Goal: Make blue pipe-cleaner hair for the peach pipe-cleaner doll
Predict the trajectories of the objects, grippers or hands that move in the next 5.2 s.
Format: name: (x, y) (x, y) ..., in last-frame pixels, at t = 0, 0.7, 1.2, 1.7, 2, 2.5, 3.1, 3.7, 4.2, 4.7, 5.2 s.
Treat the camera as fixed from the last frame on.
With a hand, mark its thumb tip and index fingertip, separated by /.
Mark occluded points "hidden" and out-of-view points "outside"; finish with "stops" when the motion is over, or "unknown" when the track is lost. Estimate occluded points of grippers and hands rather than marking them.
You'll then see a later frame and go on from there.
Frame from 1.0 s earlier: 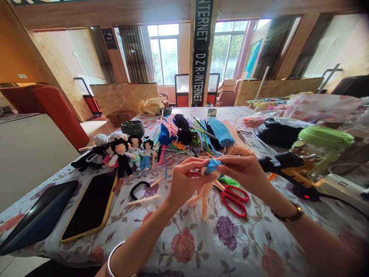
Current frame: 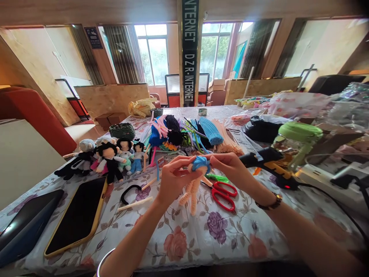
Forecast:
peach pipe-cleaner doll with blue hair: (195, 182) (194, 183) (194, 182) (194, 184) (190, 173) (160, 163) (180, 163) (189, 168) (202, 183) (203, 187) (203, 190)
long light-blue pipe cleaner: hidden hidden hidden hidden (223, 169) (223, 169) (211, 161) (211, 139) (225, 139) (231, 136) (236, 132)
left hand: (201, 175)/(198, 160) (201, 178)/(196, 161) (201, 176)/(196, 161) (201, 176)/(195, 163) (189, 163)/(184, 153) (150, 152)/(151, 152) (177, 155)/(171, 148) (188, 161)/(181, 151) (199, 170)/(195, 159) (203, 174)/(205, 168) (203, 171)/(206, 173)
right hand: (207, 162)/(197, 162) (205, 162)/(197, 159) (209, 157)/(198, 155) (203, 163)/(197, 158) (215, 147)/(208, 151) (218, 165)/(223, 170) (222, 170)/(225, 175) (214, 152)/(215, 151) (216, 148)/(215, 151) (214, 152)/(213, 153) (210, 155)/(211, 154)

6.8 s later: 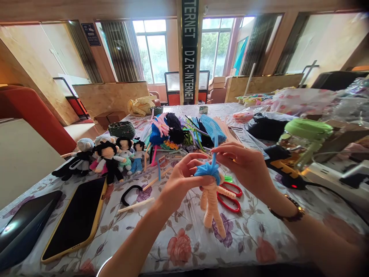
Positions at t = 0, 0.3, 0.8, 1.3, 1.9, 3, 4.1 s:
peach pipe-cleaner doll with blue hair: (211, 193) (213, 194) (216, 196) (214, 196) (213, 195) (213, 195) (191, 196)
long light-blue pipe cleaner: (216, 142) (219, 135) (215, 142) (217, 146) (226, 139) (218, 144) (222, 142)
left hand: (215, 179)/(209, 160) (218, 182)/(211, 160) (223, 186)/(216, 161) (222, 186)/(215, 161) (222, 181)/(212, 160) (220, 182)/(212, 159) (195, 173)/(191, 171)
right hand: (216, 157)/(212, 153) (221, 160)/(214, 157) (226, 166)/(217, 167) (226, 168)/(217, 168) (237, 175)/(220, 168) (232, 177)/(215, 167) (222, 163)/(210, 158)

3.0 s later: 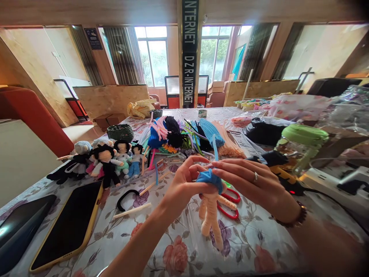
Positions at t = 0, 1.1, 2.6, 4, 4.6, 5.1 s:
peach pipe-cleaner doll with blue hair: (210, 202) (189, 202) (189, 206) stops
left hand: (218, 188)/(210, 164) (194, 178)/(190, 176) (208, 181)/(204, 179) (205, 178)/(205, 180) (205, 177)/(204, 177) (205, 176)/(202, 178)
right hand: (230, 183)/(213, 174) (220, 168)/(209, 164) (215, 173)/(206, 171) (218, 169)/(207, 165) (217, 167)/(208, 163) (214, 169)/(206, 164)

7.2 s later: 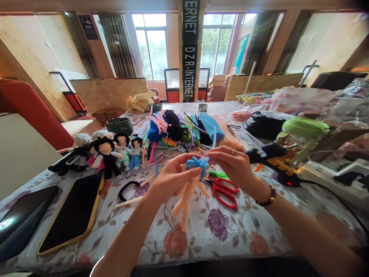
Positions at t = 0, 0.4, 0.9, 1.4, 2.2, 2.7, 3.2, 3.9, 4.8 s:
peach pipe-cleaner doll with blue hair: (190, 187) (190, 187) (189, 187) (187, 181) (178, 177) (177, 176) (178, 175) (178, 176) (155, 187)
long light-blue pipe cleaner: (214, 142) (213, 143) (210, 143) (205, 142) (195, 140) stops
red-handled scissors: (222, 191) (222, 191) (222, 191) (222, 191) (221, 192) (229, 168) (214, 172) (210, 175) (207, 173)
left hand: (203, 169)/(202, 157) (203, 169)/(203, 157) (202, 169)/(203, 158) (195, 163)/(195, 153) (186, 157)/(185, 147) (184, 157)/(183, 143) (186, 157)/(185, 147) (188, 158)/(187, 147) (176, 161)/(172, 156)
right hand: (213, 158)/(205, 157) (213, 160)/(204, 158) (211, 160)/(202, 157) (217, 159)/(220, 162) (223, 192)/(226, 190) (221, 170)/(229, 177) (203, 172)/(215, 180) (196, 177)/(207, 180) (195, 174)/(202, 178)

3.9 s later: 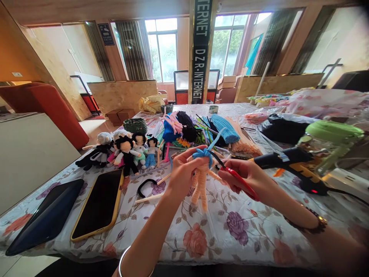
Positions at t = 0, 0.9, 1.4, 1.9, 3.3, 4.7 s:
peach pipe-cleaner doll with blue hair: (202, 174) (175, 184) (182, 187) stops
long light-blue pipe cleaner: (215, 141) (211, 142) (206, 144) stops
red-handled scissors: (233, 175) (229, 174) (219, 178) (217, 179) stops
left hand: (209, 157)/(207, 147) (195, 160)/(189, 155) (196, 153)/(193, 157) (205, 160)/(201, 164) (198, 163)/(198, 166) (198, 163)/(198, 166)
right hand: (218, 177)/(228, 181) (216, 174)/(222, 179) (208, 178)/(215, 182) (206, 179)/(215, 188) (211, 176)/(211, 188) (211, 180)/(219, 190)

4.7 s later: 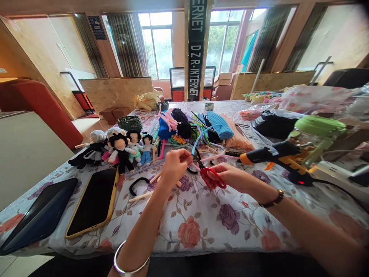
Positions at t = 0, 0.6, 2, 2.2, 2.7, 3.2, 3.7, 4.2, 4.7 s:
long light-blue pipe cleaner: (198, 139) (205, 143) (204, 143) (205, 143) (204, 143) (205, 142) (198, 154) (202, 150) (202, 151)
red-handled scissors: (209, 174) (206, 173) (220, 182) (224, 189) stops
green lighter: hidden hidden (219, 169) (219, 169) (222, 170) (213, 156) (220, 163) (219, 160) (216, 165)
left hand: (192, 159)/(192, 162) (188, 159)/(190, 161) (182, 155)/(189, 153) (183, 155)/(189, 153) (193, 156)/(194, 153) (195, 151)/(198, 154) (205, 145)/(209, 148) stops
right hand: (204, 174)/(212, 184) (202, 173)/(204, 182) (222, 184)/(221, 186) (224, 189)/(222, 192) (221, 172)/(223, 172) (213, 155)/(214, 163) (216, 151)/(217, 165) (215, 152)/(217, 161) (211, 156)/(214, 163)

